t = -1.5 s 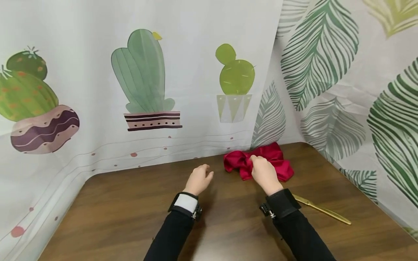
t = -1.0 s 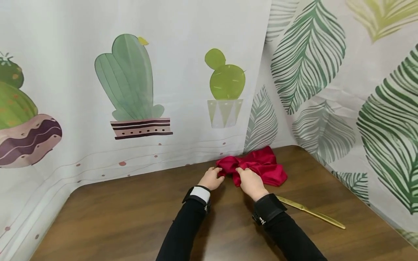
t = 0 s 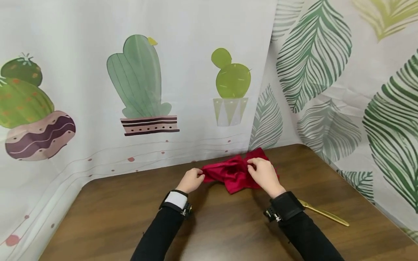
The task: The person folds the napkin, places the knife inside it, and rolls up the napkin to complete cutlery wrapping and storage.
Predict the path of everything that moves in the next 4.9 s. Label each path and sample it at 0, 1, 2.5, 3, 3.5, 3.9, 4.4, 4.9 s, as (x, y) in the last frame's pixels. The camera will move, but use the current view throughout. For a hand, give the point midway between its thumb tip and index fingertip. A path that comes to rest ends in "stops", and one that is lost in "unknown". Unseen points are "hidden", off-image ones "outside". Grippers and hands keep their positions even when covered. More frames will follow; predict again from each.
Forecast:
red satin napkin: (236, 174) (203, 193) (202, 202) (202, 202) (202, 208) (205, 213) (208, 216) (208, 216)
left hand: (200, 173) (128, 212) (181, 221) (181, 209) (141, 163) (142, 169) (154, 185) (176, 210)
right hand: (246, 164) (264, 161) (256, 213) (256, 211) (265, 203) (272, 224) (272, 225) (243, 186)

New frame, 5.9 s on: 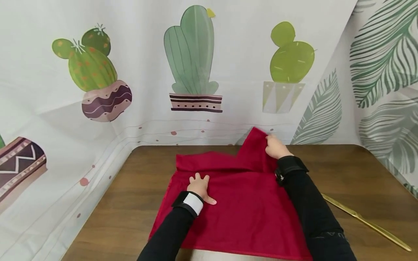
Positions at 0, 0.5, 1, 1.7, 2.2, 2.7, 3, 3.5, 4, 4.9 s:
red satin napkin: (234, 200) (238, 197) (240, 197) (239, 200) (239, 204) (239, 205) stops
left hand: (210, 191) (208, 192) (208, 191) (176, 223) (177, 217) (180, 200) (181, 200) (177, 216) outside (164, 242)
right hand: (265, 142) (287, 149) (282, 152) (300, 233) unknown

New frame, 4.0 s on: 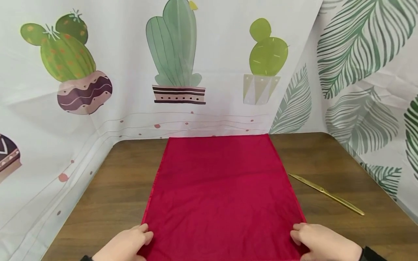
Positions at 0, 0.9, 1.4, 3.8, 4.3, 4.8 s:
red satin napkin: (222, 191) (224, 193) (228, 194) (235, 199) (232, 189) (222, 191)
left hand: (144, 252) (153, 228) (178, 211) (129, 212) (120, 212) (120, 212)
right hand: (297, 251) (246, 227) (185, 223) (279, 178) (240, 133) (228, 147)

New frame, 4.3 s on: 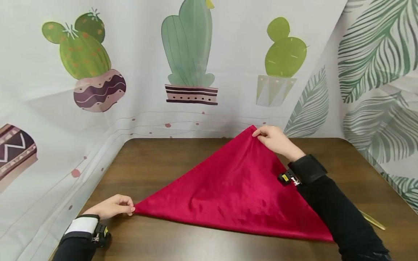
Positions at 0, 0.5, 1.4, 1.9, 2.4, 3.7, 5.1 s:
red satin napkin: (242, 192) (231, 194) (232, 197) (231, 196) (230, 196) (236, 194) hidden
right hand: (253, 136) (239, 149) (236, 155) (234, 155) (233, 156) (316, 200) unknown

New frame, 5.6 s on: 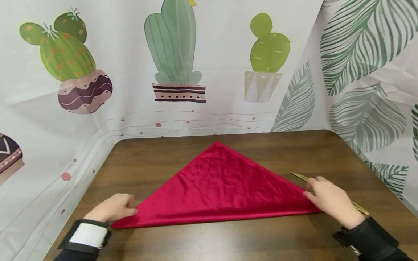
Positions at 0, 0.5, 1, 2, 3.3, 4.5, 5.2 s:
gold table knife: (302, 177) (302, 177) (302, 177) (302, 177) hidden (249, 195) (220, 220)
right hand: (300, 194) (223, 215) (235, 217) (319, 208) unknown

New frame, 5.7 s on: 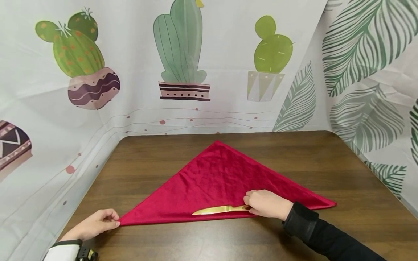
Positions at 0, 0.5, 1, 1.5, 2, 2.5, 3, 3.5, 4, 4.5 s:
red satin napkin: (222, 187) (223, 186) (227, 184) (231, 181) (230, 179) (230, 180) (230, 180) (229, 180) (236, 184) (238, 184)
gold table knife: (229, 209) (220, 221) (220, 221) (220, 221) (220, 221) (220, 221) (220, 221) (220, 221) (220, 221) hidden
left hand: (118, 223) (120, 213) (167, 183) (198, 191) (186, 202) (181, 211) (181, 212) (179, 204) (193, 203) (197, 207)
right hand: (246, 210) (236, 201) (208, 190) (196, 195) (213, 194) (221, 199) (211, 202) (221, 196) (248, 201) (258, 207)

